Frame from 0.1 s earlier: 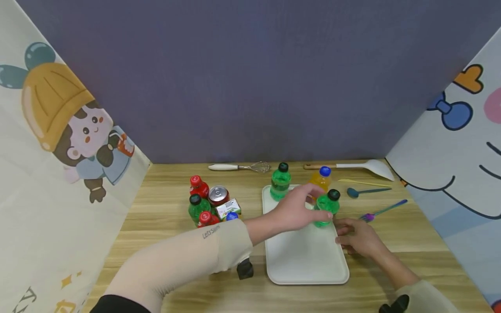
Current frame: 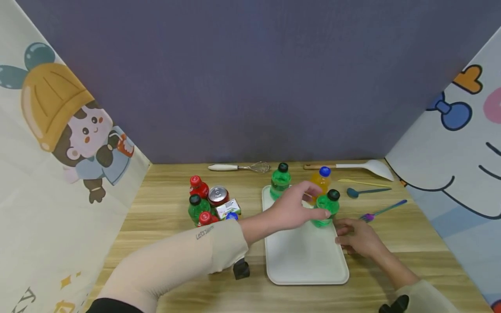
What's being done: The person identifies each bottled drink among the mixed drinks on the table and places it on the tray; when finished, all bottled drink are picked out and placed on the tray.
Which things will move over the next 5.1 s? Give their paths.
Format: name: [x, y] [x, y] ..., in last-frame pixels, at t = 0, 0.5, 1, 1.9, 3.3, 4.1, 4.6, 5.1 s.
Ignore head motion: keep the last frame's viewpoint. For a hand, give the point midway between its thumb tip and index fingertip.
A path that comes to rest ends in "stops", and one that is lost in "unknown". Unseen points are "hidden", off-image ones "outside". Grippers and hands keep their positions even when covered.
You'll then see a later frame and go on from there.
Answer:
red drink bottle with red cap: [207, 220] [207, 220] [207, 220] [207, 220] [209, 225] [206, 228] [197, 231] [196, 230]
left hand: [329, 204] [301, 184] [270, 180] [208, 201] [210, 223] [206, 227] [197, 228] [197, 228]

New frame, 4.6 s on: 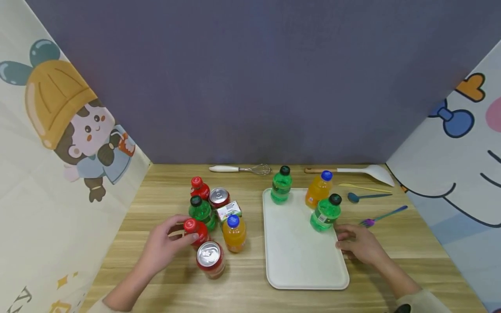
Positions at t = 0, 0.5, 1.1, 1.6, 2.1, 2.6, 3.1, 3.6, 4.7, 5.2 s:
red drink bottle with red cap: [197, 233] [196, 232] [185, 230] [172, 219] [166, 203] [196, 186] [240, 179] [273, 184] [305, 208] [307, 211]
left hand: [197, 230] [197, 230] [182, 225] [165, 212] [158, 193] [191, 173] [241, 168] [279, 173] [315, 202] [317, 205]

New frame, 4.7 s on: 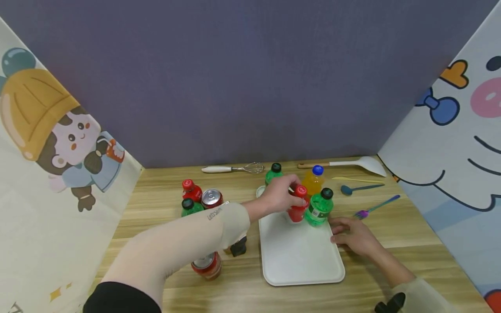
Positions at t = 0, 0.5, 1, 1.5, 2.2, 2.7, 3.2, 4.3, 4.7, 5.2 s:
left hand: [307, 198] [309, 201] [308, 201] [307, 199] [279, 187] [249, 194] [230, 211] [230, 231] [234, 232] [245, 236]

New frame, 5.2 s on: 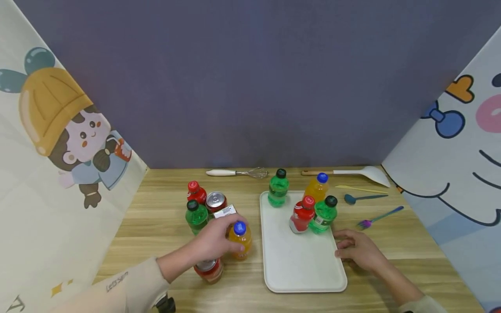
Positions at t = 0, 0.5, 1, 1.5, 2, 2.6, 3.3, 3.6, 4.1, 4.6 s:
orange soda bottle with blue cap: [240, 240] [241, 240] [243, 240] [246, 226] [258, 207] [277, 208] [278, 213] stops
left hand: [248, 240] [248, 241] [251, 238] [252, 220] [265, 200] [284, 200] [286, 208] [288, 210] [286, 208] [270, 194]

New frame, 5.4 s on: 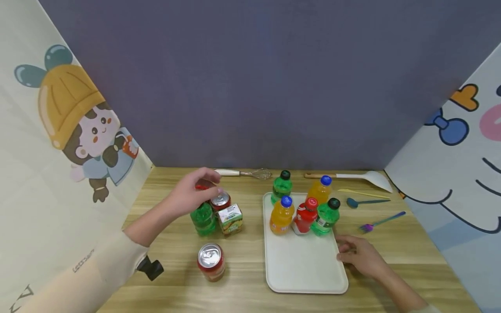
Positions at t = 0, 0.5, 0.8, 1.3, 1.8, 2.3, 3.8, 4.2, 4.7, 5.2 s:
green soda bottle with black cap: [204, 219] [204, 219] [204, 219] [204, 217] [204, 217] [204, 220] [202, 221] [199, 216] [195, 203] [218, 197]
left hand: [222, 186] [200, 197] [199, 202] [202, 209] [204, 213] [204, 216] [202, 216] [198, 210] [193, 200] [217, 194]

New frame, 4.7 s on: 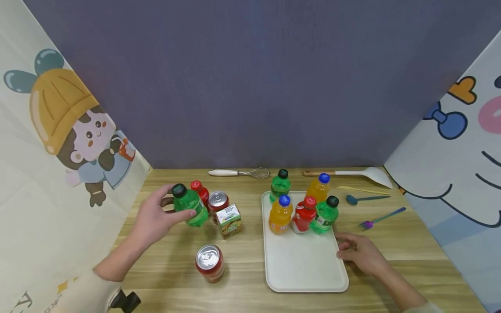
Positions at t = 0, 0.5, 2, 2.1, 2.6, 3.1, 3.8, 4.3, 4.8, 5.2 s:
green soda bottle with black cap: [190, 205] [212, 199] [311, 238] [313, 241] [316, 246] [318, 252] stops
left hand: [190, 202] [213, 195] [323, 236] [325, 238] [329, 242] [330, 250] [329, 251] [314, 240] [267, 209] [229, 197]

